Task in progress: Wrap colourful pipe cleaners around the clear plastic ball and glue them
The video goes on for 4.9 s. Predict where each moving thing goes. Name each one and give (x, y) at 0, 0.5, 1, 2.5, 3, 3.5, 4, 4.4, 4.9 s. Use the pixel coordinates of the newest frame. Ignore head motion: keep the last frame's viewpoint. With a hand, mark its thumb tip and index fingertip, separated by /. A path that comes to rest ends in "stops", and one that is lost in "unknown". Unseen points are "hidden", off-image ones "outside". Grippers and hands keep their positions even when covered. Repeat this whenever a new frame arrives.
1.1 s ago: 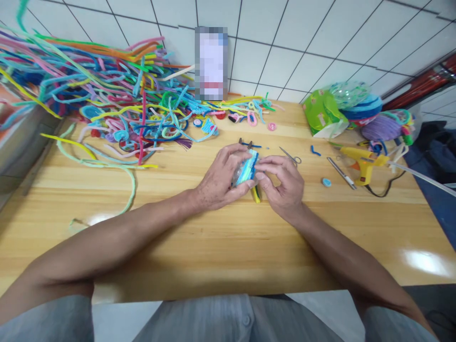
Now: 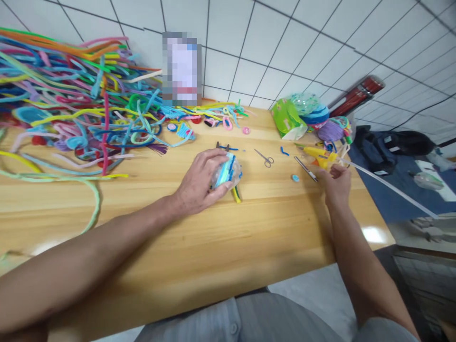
yellow hot glue gun: (322, 158) (329, 144) (273, 166) (266, 181) (270, 183) (272, 186) (273, 185) (270, 185) (269, 184)
right hand: (318, 168)/(330, 168) (315, 154)/(310, 161) (262, 177)/(262, 175) (262, 183)/(251, 181) (260, 185)/(251, 183) (260, 187)/(251, 187) stops

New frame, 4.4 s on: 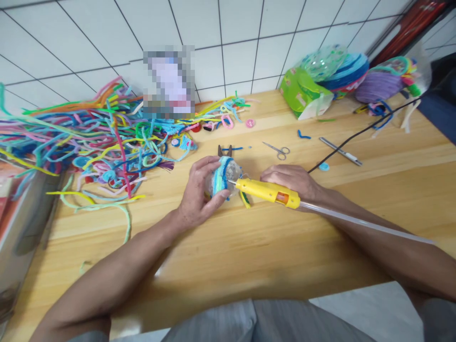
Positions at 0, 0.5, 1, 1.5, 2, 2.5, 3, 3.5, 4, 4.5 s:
right hand: (268, 190)/(260, 189) (267, 188)/(264, 189) (265, 190)/(267, 191) (265, 189)/(269, 192) (265, 189)/(268, 191) (267, 194)/(269, 194) (264, 186)/(269, 189) stops

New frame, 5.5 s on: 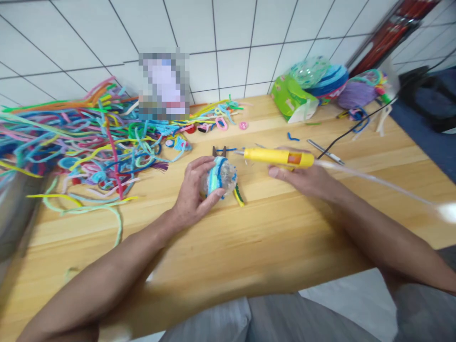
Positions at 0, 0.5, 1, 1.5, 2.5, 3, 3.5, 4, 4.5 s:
yellow hot glue gun: (279, 158) (361, 133) (353, 141) stops
small metal scissors: (269, 151) (269, 151) (269, 151) (269, 151) (242, 188) (243, 182) (239, 181) stops
right hand: (264, 169)/(275, 170) (348, 144)/(353, 151) (351, 161)/(362, 160) (297, 160)/(296, 162) (236, 187)/(237, 190) (236, 183)/(236, 185) stops

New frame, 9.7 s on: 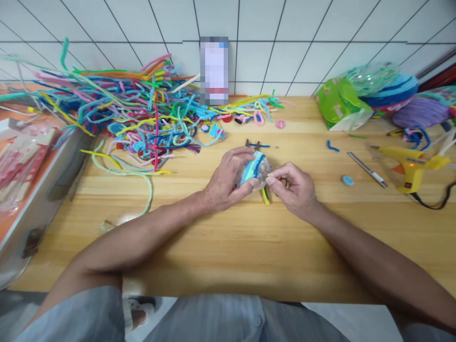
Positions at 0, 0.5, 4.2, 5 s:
small metal scissors: (274, 180) (299, 152) (302, 155) (302, 155)
left hand: (257, 184)/(258, 160) (255, 184)/(257, 159) (298, 278)/(289, 285) (291, 277)/(288, 285)
right hand: (265, 178)/(269, 182) (294, 154)/(298, 156) unknown

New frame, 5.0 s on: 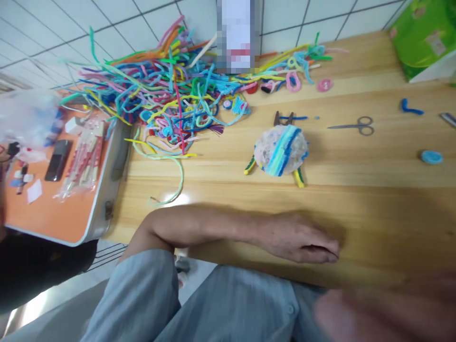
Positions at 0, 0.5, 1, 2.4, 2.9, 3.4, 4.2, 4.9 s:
left hand: (325, 265)/(320, 272) (303, 179)/(303, 168) (288, 162)/(287, 129) (287, 164)/(289, 128) (287, 163)/(289, 132) (287, 164)/(286, 133) (288, 169)/(289, 131) (288, 167)/(288, 129)

